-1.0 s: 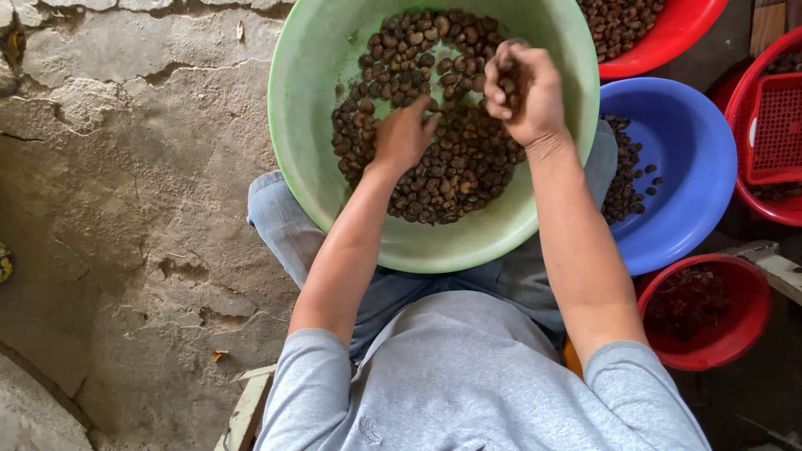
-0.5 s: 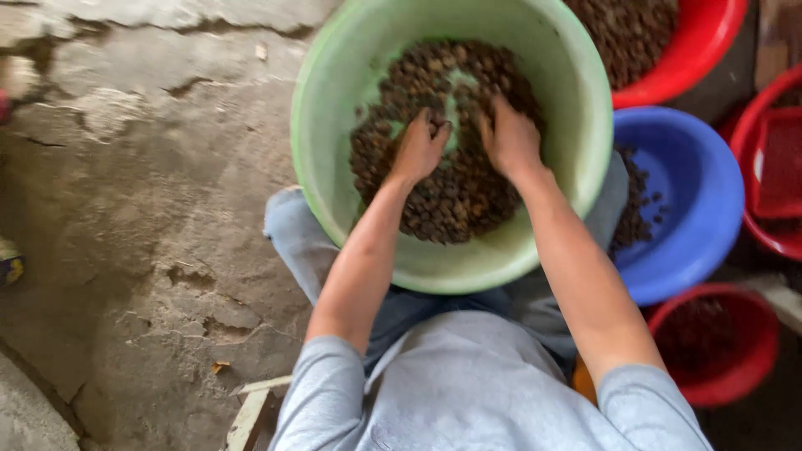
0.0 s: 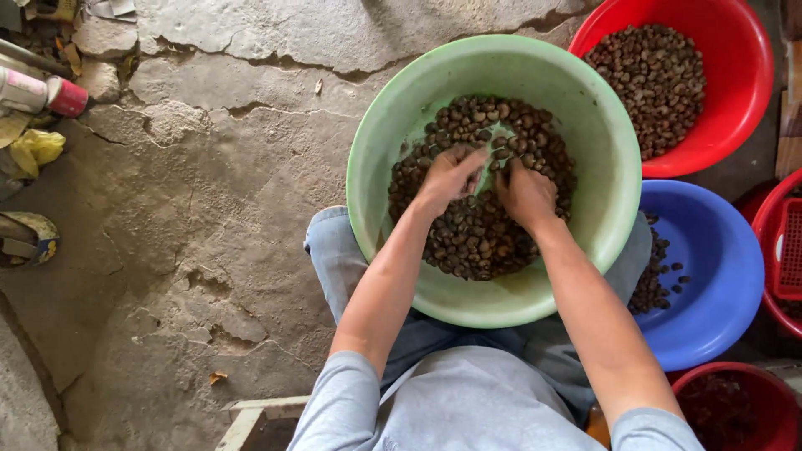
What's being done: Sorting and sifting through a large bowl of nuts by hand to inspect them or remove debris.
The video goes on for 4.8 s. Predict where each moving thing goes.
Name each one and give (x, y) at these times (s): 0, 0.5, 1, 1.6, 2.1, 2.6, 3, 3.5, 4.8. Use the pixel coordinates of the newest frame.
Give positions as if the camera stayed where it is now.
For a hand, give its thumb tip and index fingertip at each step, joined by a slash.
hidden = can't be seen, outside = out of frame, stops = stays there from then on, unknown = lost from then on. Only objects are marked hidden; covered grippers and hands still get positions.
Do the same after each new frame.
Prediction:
handful of brown nuts: (518, 188) (544, 171) (539, 187) (528, 201) (553, 185) (523, 186) hidden hidden (482, 197)
left hand: (483, 151)/(481, 173) (483, 207)/(476, 198) (483, 205)/(473, 180) (473, 175)/(452, 156) (451, 174)/(438, 148) (451, 177)/(447, 155) (449, 173)/(439, 168) (420, 131)/(438, 134) (488, 169)/(494, 151)
right hand: (501, 177)/(514, 176) (558, 134)/(535, 146) (529, 153)/(527, 175) (511, 197)/(530, 179) (555, 155)/(545, 166) (510, 165)/(506, 164) (478, 172)/(484, 148) (471, 170)/(476, 159) (488, 143)/(467, 174)

